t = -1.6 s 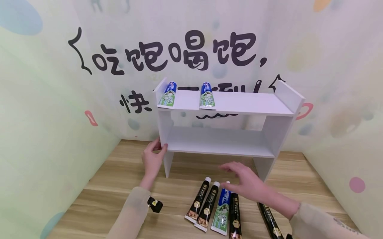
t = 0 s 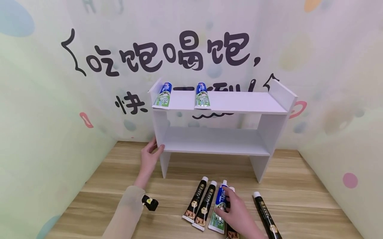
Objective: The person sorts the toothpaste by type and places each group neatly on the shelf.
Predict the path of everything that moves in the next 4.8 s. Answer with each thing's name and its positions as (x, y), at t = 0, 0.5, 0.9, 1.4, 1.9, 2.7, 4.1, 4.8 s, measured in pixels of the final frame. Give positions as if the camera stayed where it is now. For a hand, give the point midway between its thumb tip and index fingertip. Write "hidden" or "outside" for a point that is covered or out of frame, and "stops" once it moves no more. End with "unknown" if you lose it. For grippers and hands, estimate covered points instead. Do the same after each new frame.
blue and green toothpaste tube: (220, 208) (218, 206) (216, 207) (215, 206) (214, 204) (213, 204) (215, 196) (221, 188)
right hand: (217, 198) (218, 198) (217, 196) (215, 194) (214, 193) (212, 190) (216, 184) (222, 176)

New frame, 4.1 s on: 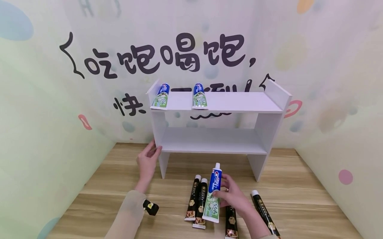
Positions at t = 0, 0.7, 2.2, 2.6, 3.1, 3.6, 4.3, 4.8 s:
blue and green toothpaste tube: (214, 194) (219, 187) (239, 142) (244, 117) (248, 94) (242, 86) (234, 91) (235, 98)
right hand: (215, 183) (220, 175) (241, 128) (244, 105) (249, 84) (242, 77) (232, 83) (232, 90)

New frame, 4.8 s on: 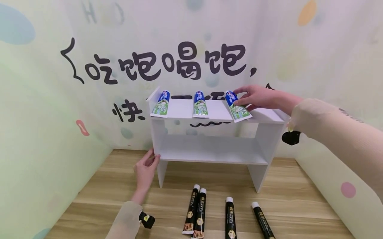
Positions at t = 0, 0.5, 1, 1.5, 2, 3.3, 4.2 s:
right hand: (233, 98) (234, 101) (236, 105) (235, 104) (234, 103) (239, 108) (252, 161)

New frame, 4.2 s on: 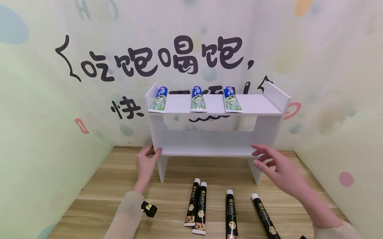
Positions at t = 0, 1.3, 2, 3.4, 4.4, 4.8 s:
black toothpaste tube: (265, 218) (265, 218) (263, 217) (258, 216) (246, 195) (235, 179)
right hand: (251, 154) (269, 209) (266, 221) (259, 215) (249, 191) (237, 175)

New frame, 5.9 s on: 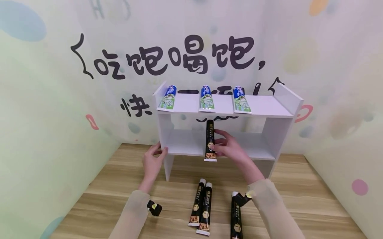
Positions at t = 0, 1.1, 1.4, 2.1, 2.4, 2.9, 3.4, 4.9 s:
black toothpaste tube: (210, 139) (185, 134) (184, 135) (184, 137) (183, 137) stops
right hand: (211, 138) (187, 131) (183, 131) (181, 138) (181, 139) (181, 140) (180, 141) (184, 141)

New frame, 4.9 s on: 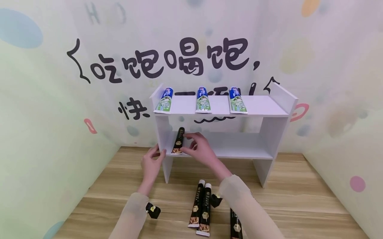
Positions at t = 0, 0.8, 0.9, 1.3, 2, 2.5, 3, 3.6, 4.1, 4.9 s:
black toothpaste tube: (235, 220) (235, 220) (235, 220) (235, 220) (238, 220) (238, 220) (235, 219) (232, 219) (233, 217) (230, 202)
right hand: (181, 143) (207, 175) (211, 180) (224, 195) (233, 199) (235, 206) (230, 204) (224, 204) (224, 203) (221, 187)

